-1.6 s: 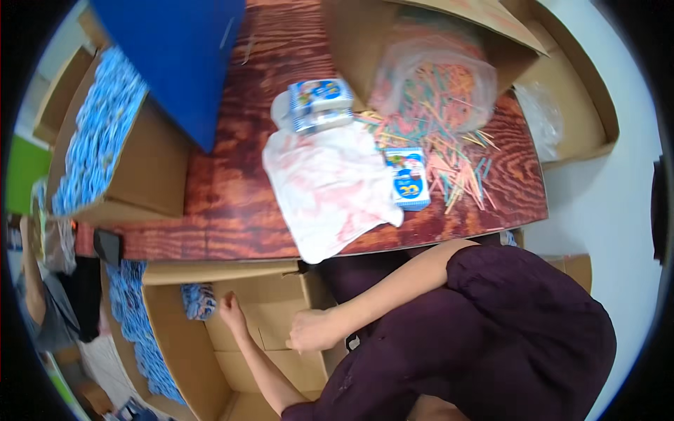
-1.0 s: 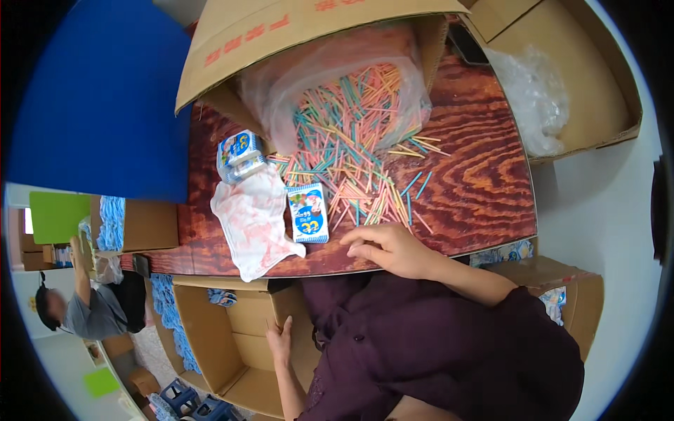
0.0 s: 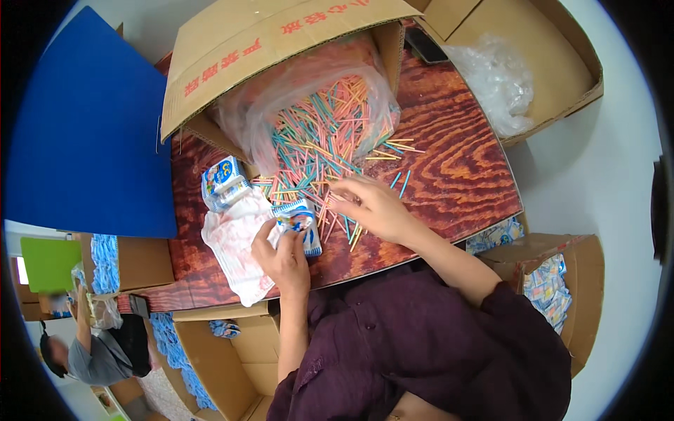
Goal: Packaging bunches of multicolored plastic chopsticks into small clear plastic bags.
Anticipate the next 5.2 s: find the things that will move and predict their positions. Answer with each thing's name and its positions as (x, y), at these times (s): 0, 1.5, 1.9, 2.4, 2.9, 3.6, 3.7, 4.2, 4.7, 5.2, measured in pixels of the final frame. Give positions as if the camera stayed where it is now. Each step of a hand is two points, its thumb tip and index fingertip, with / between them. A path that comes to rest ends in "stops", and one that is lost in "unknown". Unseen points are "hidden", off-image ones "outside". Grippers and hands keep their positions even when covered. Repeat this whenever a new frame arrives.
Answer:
small blue and white printed bag: (295, 221) (270, 223) (290, 219) (290, 220) (287, 221) (359, 185) (336, 188) (276, 207) (279, 211) (281, 214)
bunch of multicolored plastic sticks: hidden hidden hidden (315, 118) (327, 133) (348, 178) (351, 173) (368, 152) (352, 149) (392, 148)
left hand: (297, 234)/(291, 233) (269, 234)/(270, 234) (294, 230)/(293, 228) (295, 229)/(292, 229) (290, 231)/(288, 228) (336, 190)/(335, 184) (325, 193)/(325, 189) (277, 220)/(281, 218) (279, 224)/(282, 220) (280, 227)/(284, 223)
right hand: (336, 206)/(336, 196) (311, 229)/(308, 219) (307, 147)/(316, 144) (303, 127)/(313, 123) (319, 121)/(315, 134) (329, 187)/(324, 179) (341, 175)/(336, 172) (350, 158)/(353, 156) (339, 157)/(349, 159) (372, 148)/(373, 148)

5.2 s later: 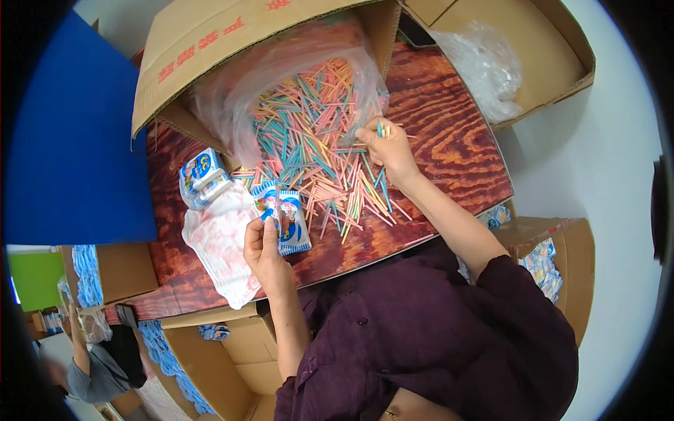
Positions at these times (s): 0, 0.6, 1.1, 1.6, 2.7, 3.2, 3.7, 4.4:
small blue and white printed bag: (268, 208) (277, 207) (266, 217) (285, 219) (320, 232) (314, 238) (306, 245) (225, 230)
bunch of multicolored plastic sticks: (382, 134) (380, 158) (377, 158) (372, 168) (329, 192) (310, 225) (307, 240) hidden
left hand: (267, 222)/(271, 217) (275, 223)/(278, 218) (265, 232)/(270, 225) (280, 230)/(281, 224) (305, 238)/(304, 235) (302, 237)/(303, 231) (298, 248)/(292, 236) (205, 226)/(211, 223)
right hand: (361, 134)/(362, 134) (359, 160)/(360, 145) (361, 158)/(366, 161) (353, 165)/(351, 169) (323, 144)/(299, 169) (302, 214)/(276, 206) (320, 242)/(281, 204) (251, 210)/(238, 199)

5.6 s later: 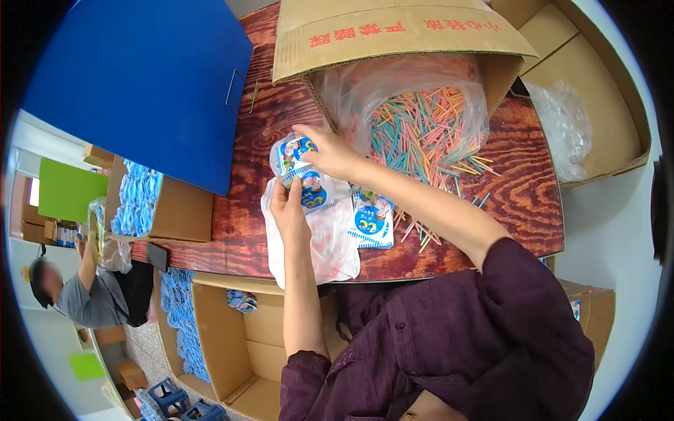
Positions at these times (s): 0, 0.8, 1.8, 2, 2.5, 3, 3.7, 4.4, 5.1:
small blue and white printed bag: (372, 218) (378, 214) (392, 225) (387, 224) (376, 230) (366, 233) (357, 197) (366, 204) (378, 207)
bunch of multicolored plastic sticks: hidden hidden hidden hidden (399, 114) (413, 148) (403, 169) (447, 169) (464, 172)
left hand: (298, 178)/(300, 173) (366, 219)/(360, 218) (374, 230)/(374, 232) (368, 227)/(370, 230) (362, 232)/(364, 233) (355, 232)/(359, 232) (350, 205)/(354, 205) (353, 213)/(358, 214) (359, 218)/(364, 217)
right hand: (305, 161)/(297, 132) (409, 209)/(401, 206) (393, 192)/(396, 195) (390, 144)/(393, 138) (389, 121)/(395, 118) (404, 140)/(405, 148) (405, 177)/(403, 170) (437, 153)/(429, 157) (449, 167)/(452, 167)

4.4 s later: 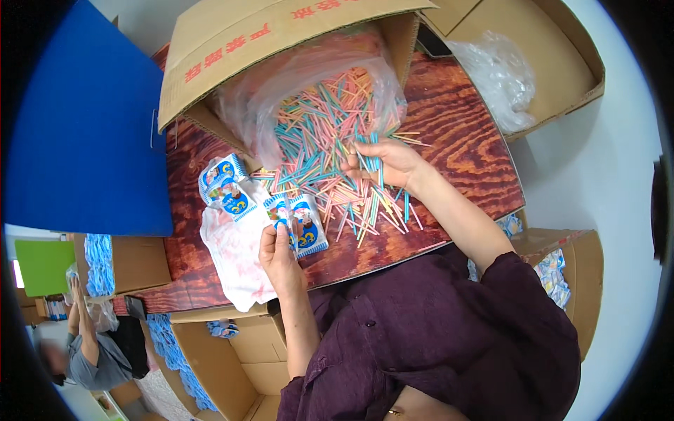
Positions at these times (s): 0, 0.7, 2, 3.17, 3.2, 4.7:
small blue and white printed bag: (280, 219) (290, 219) (289, 230) (291, 237) (292, 236) (332, 252)
bunch of multicolored plastic sticks: (370, 155) (390, 153) (401, 157) (400, 155) (401, 155) (332, 230)
left hand: (280, 226)/(286, 226) (288, 230)/(294, 227) (287, 238)/(292, 236) (286, 245)/(291, 241) (286, 245)/(291, 241) (320, 247)/(324, 238)
right hand: (355, 142)/(349, 147) (372, 153)/(375, 151) (383, 161)/(382, 164) (382, 143)/(382, 147) (381, 145)/(382, 147) (314, 236)/(289, 223)

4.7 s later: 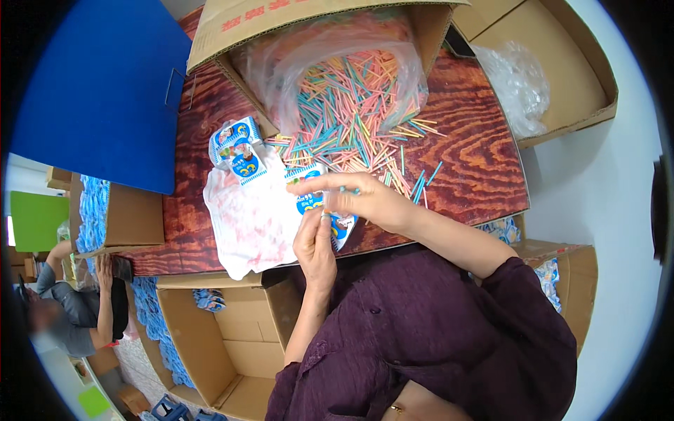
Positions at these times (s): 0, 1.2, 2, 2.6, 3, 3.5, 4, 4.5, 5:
small blue and white printed bag: (339, 224) (350, 228) (244, 178) (243, 166) stops
small blue and white printed bag: (306, 194) (306, 194) (306, 194) (308, 196) (303, 200) (327, 219) (319, 207) (307, 204) (320, 173)
bunch of multicolored plastic sticks: hidden hidden hidden hidden hidden hidden hidden (355, 90) (364, 103)
left hand: (327, 219)/(331, 211) (330, 221)/(335, 222) (227, 172)/(230, 170) (311, 205)/(300, 200) (310, 205)/(306, 203) (315, 220)/(315, 226) (308, 216)/(311, 217) (300, 208)/(306, 211) (308, 184)/(315, 186)
right hand: (329, 196)/(302, 185) (364, 228)/(351, 195) (393, 225)/(382, 220) (388, 208)/(378, 204) (366, 199)/(358, 194) (335, 202)/(339, 204) (333, 149)/(326, 135) (347, 101)/(340, 100) (350, 107)/(352, 118)

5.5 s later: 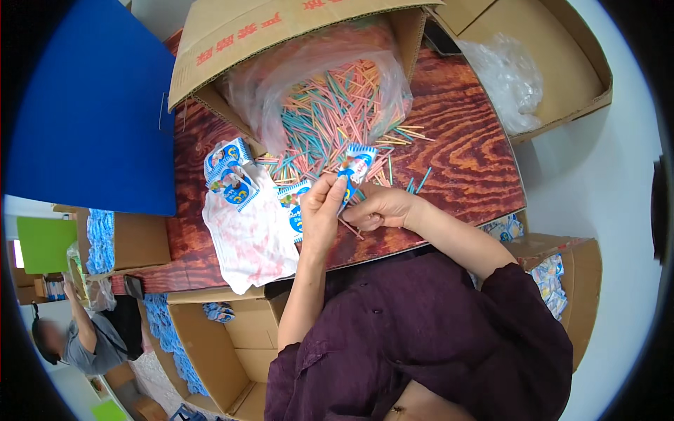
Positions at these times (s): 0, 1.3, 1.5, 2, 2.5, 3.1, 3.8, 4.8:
small blue and white printed bag: (354, 174) (424, 190) (339, 178) (284, 217) (279, 215) (287, 208) (309, 208) (336, 226)
bunch of multicolored plastic sticks: (358, 197) (398, 171) (404, 167) (370, 141) (360, 127) (369, 160) (404, 169) (348, 197)
left hand: (339, 181)/(346, 185) (403, 190)/(402, 184) (327, 190)/(334, 183) (276, 229)/(287, 225) (274, 229)/(285, 225) (282, 224)/(295, 219) (301, 224)/(311, 221) (327, 230)/(330, 224)
right hand: (345, 210)/(346, 210) (372, 180)/(372, 169) (385, 163)/(385, 162) (357, 140)/(363, 140) (356, 130)/(361, 124) (357, 152)/(338, 152) (383, 171)/(385, 169) (343, 160)/(321, 180)

